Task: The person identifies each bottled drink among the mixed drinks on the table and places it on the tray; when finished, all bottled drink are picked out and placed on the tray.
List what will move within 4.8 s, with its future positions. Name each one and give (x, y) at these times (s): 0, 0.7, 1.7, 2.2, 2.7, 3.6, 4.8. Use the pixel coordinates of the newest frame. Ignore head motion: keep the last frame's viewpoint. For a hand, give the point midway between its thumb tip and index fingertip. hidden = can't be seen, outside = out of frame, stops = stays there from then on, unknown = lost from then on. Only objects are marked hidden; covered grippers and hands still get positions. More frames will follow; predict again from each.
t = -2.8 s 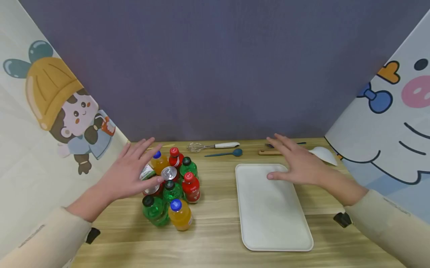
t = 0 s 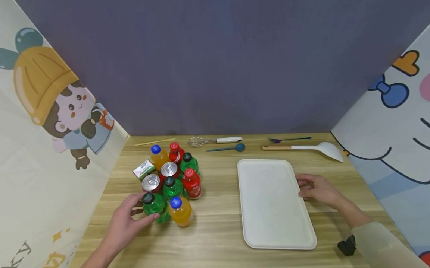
green soda bottle with black cap: (156, 207) (157, 211) (137, 186) (159, 157) (204, 142) (261, 138) (285, 156)
left hand: (156, 207) (157, 210) (133, 186) (156, 155) (206, 138) (270, 132) (292, 149)

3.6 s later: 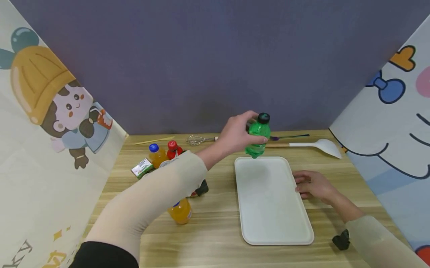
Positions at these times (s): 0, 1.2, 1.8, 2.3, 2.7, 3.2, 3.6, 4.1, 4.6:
green soda bottle with black cap: (258, 136) (283, 153) (284, 155) stops
left hand: (267, 129) (290, 146) (291, 149) (294, 150) (296, 152) (292, 152) (287, 153) (260, 159) (216, 156)

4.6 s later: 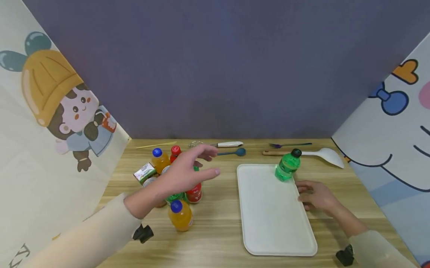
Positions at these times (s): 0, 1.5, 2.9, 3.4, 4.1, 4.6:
orange soda bottle with blue cap: (181, 216) (181, 216) (185, 219) (187, 220) (190, 216) (195, 215)
left hand: (221, 162) (174, 209) (190, 219) (192, 220) (193, 219) (196, 216)

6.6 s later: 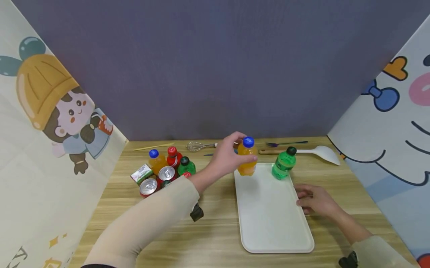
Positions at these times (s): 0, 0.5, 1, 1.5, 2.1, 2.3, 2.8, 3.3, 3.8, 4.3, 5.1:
orange soda bottle with blue cap: (247, 157) (259, 159) (266, 160) (268, 163) stops
left hand: (256, 149) (268, 151) (275, 153) (277, 156) (279, 157) (279, 159) (275, 156) (267, 156) (244, 156) (203, 161) (171, 183)

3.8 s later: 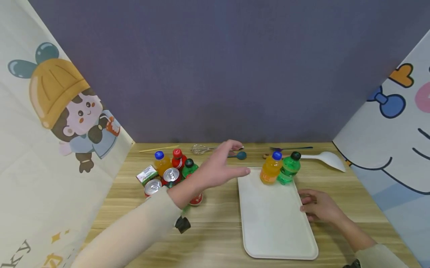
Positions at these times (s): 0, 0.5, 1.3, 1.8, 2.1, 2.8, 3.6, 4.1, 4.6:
green soda bottle with black cap: (177, 194) (177, 194) (177, 194) (174, 196) (174, 196) (176, 203) (179, 210) (181, 210) (187, 207)
left hand: (248, 158) (208, 162) (175, 184) (174, 191) (174, 192) (177, 198) (183, 207) (182, 206) (190, 203)

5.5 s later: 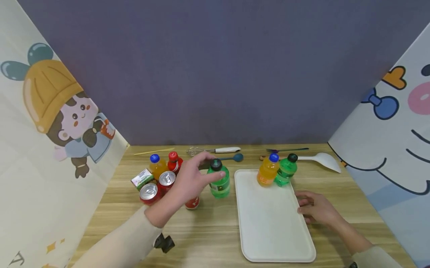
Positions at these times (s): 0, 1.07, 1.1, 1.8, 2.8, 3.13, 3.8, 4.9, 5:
green soda bottle with black cap: (218, 179) (246, 169) (246, 169) (249, 170) stops
left hand: (223, 169) (254, 160) (255, 160) (258, 160) (261, 162) (259, 161) (229, 163) (192, 182) (192, 184)

